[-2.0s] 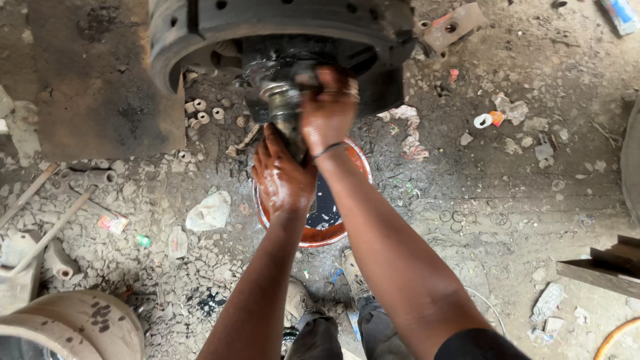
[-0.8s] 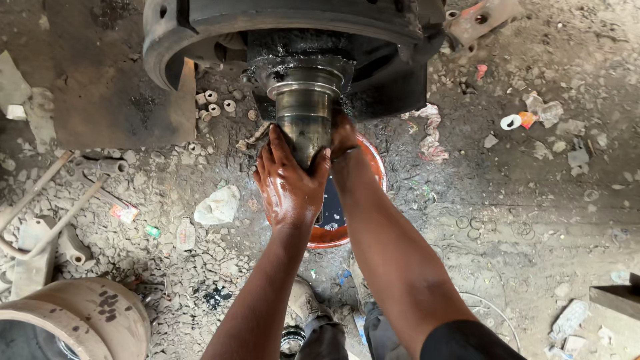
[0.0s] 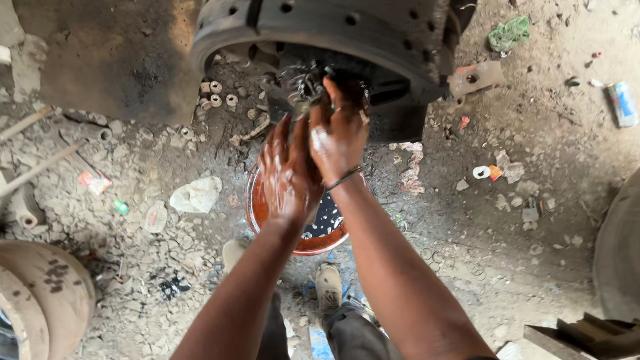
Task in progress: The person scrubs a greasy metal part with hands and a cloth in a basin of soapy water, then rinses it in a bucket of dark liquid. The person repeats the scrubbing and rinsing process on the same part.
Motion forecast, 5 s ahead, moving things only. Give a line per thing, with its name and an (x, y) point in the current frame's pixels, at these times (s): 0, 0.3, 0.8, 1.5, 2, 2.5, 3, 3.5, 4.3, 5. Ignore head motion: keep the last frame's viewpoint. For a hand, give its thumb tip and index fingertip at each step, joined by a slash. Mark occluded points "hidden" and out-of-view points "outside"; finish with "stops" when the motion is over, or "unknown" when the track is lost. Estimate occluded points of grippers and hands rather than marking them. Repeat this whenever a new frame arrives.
black greasy cloth: (322, 84) (315, 76) (296, 83) (307, 81) (313, 90) (339, 84) (270, 91) (329, 81) (286, 89) (289, 107)
left hand: (316, 150)/(297, 112) (328, 93)/(327, 75) (292, 77)/(282, 77) (313, 93)/(299, 92) (326, 111)/(326, 115) (338, 117)/(339, 111) (311, 104)/(292, 101) (354, 137)/(339, 121) (295, 93)/(285, 98) (292, 110)/(294, 113)
right hand: (326, 102)/(330, 88) (360, 128)/(364, 112) (343, 152)/(342, 137) (337, 147)/(348, 135) (327, 154)/(330, 144) (314, 167)/(311, 160) (333, 154)/(344, 134) (329, 172)/(326, 153) (334, 159)/(336, 143) (349, 161)/(349, 146)

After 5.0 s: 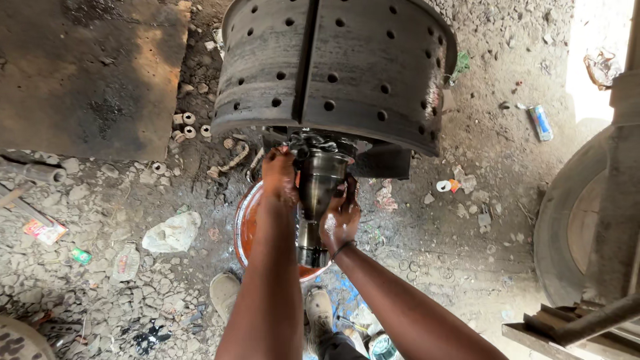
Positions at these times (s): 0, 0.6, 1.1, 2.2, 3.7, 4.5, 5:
black greasy cloth: (287, 148) (324, 140) (312, 146) hidden (346, 139) (320, 162) (330, 161)
left hand: (291, 151)/(291, 153) (315, 158)/(299, 153) (340, 148)/(295, 149) (326, 175)/(342, 170) (348, 191)/(338, 181) stops
right hand: (349, 196)/(347, 182) (364, 205)/(355, 186) (355, 195)/(352, 188) (341, 185)/(338, 176) (368, 164)/(373, 155) (320, 169)/(314, 159) (344, 172)/(353, 166)

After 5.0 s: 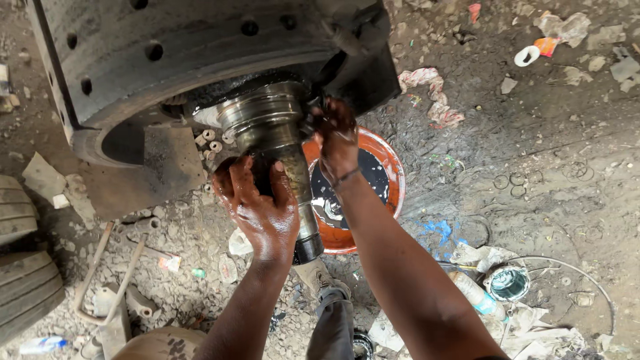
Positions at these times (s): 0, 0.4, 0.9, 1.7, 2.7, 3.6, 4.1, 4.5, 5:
orange plastic basin: (346, 190) (346, 190) (346, 190) (346, 190) (346, 190) (334, 182) (358, 141) (342, 173) (334, 223)
black greasy cloth: (318, 113) (317, 115) (289, 136) (231, 182) hidden (346, 224) (346, 224) (346, 224) hidden
left hand: (275, 161)/(256, 157) (272, 160)/(256, 157) (272, 163)/(255, 159) (264, 167)/(239, 153) (268, 170)/(248, 159) (316, 237)/(307, 238) unknown
right hand: (321, 123)/(326, 110) (304, 127)/(306, 118) (293, 150)/(282, 142) (318, 169)/(313, 163) (374, 211)/(373, 204) (365, 192)/(359, 191) (404, 168)/(403, 165) (403, 159)/(403, 155) (403, 183)/(403, 175)

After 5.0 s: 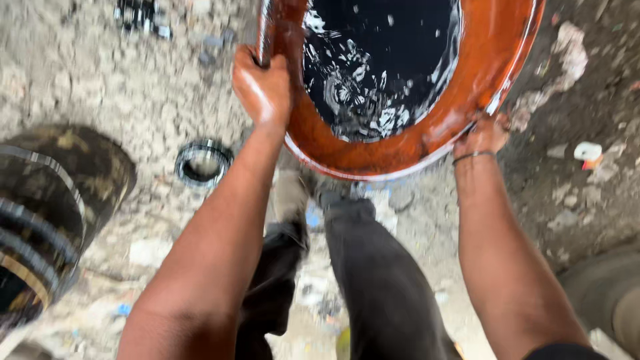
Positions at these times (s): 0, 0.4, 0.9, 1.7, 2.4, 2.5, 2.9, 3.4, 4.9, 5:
orange plastic basin: (398, 50) (323, 128) (286, 203) (292, 216) (296, 212) stops
small metal ring part: (385, 41) (385, 41) (385, 41) (385, 41) (385, 41) (385, 41) (385, 41) hidden (318, 174) (312, 184)
left hand: (275, 64)/(264, 61) (203, 162)/(194, 165) (174, 239)/(166, 242) (223, 221)/(215, 221) outside outside outside (262, 253)/(262, 245) (310, 235)/(308, 226) (305, 236)/(302, 228)
right hand: (477, 116)/(491, 111) (434, 153)/(444, 149) (398, 235)/(396, 237) (358, 248)/(358, 249) (245, 358)/(257, 344) (252, 356)/(266, 343) (244, 348)/(257, 338) (295, 251)/(311, 241) (324, 229)/(328, 232) (322, 231)/(327, 232)

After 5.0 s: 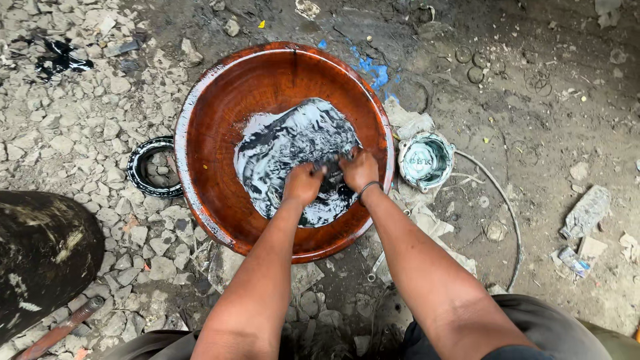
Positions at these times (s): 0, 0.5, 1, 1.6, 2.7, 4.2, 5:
orange plastic basin: (284, 152) (284, 151) (286, 159) (306, 169) stops
black greasy cloth: (333, 172) hidden hidden hidden (329, 177) (333, 180) (323, 161)
small metal ring part: (320, 170) hidden hidden hidden (305, 176) (316, 182) hidden
left hand: (323, 170)/(317, 172) (303, 195)/(302, 193) (310, 199)/(305, 195) (325, 205)/(322, 208) (302, 175)/(300, 169) (312, 163)/(319, 178) (316, 161)/(329, 167)
right hand: (341, 160)/(350, 163) (365, 159)/(381, 148) (383, 181)/(404, 164) (356, 198)/(351, 181) (345, 186)/(349, 169) (327, 189)/(332, 175) (322, 163)/(322, 164)

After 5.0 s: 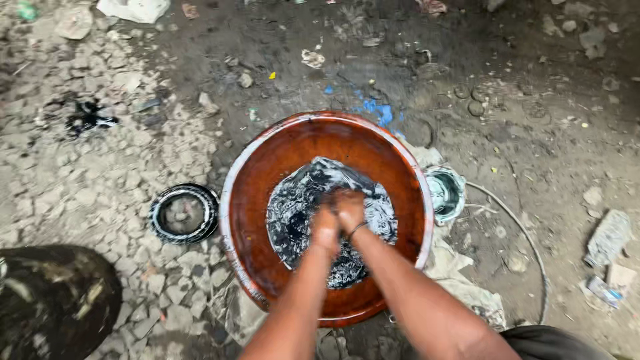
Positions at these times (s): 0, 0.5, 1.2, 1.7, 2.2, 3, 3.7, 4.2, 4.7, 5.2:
black greasy cloth: (335, 198) (342, 202) (348, 215) (365, 199) (356, 204) (342, 214) (352, 203) (363, 210) (340, 213) hidden
small metal ring part: hidden hidden (331, 223) (337, 221) (343, 220) (337, 218) (342, 215) (331, 221) (331, 216) (327, 215)
left hand: (330, 200)/(342, 205) (329, 208)/(336, 210) (331, 213)/(333, 218) (351, 208)/(352, 198) (343, 221)/(347, 217) (335, 201)/(342, 203) (341, 215)/(344, 212) (333, 220)/(330, 223) (326, 208)/(332, 218) (326, 205)/(320, 209)
right hand: (335, 200)/(334, 201) (341, 204)/(343, 203) (353, 216)/(357, 212) (343, 203)/(350, 200) (363, 193)/(375, 196) (341, 206)/(338, 200) (349, 196)/(353, 198) (358, 224)/(361, 214) (338, 215)/(336, 210) (388, 182)/(386, 179)

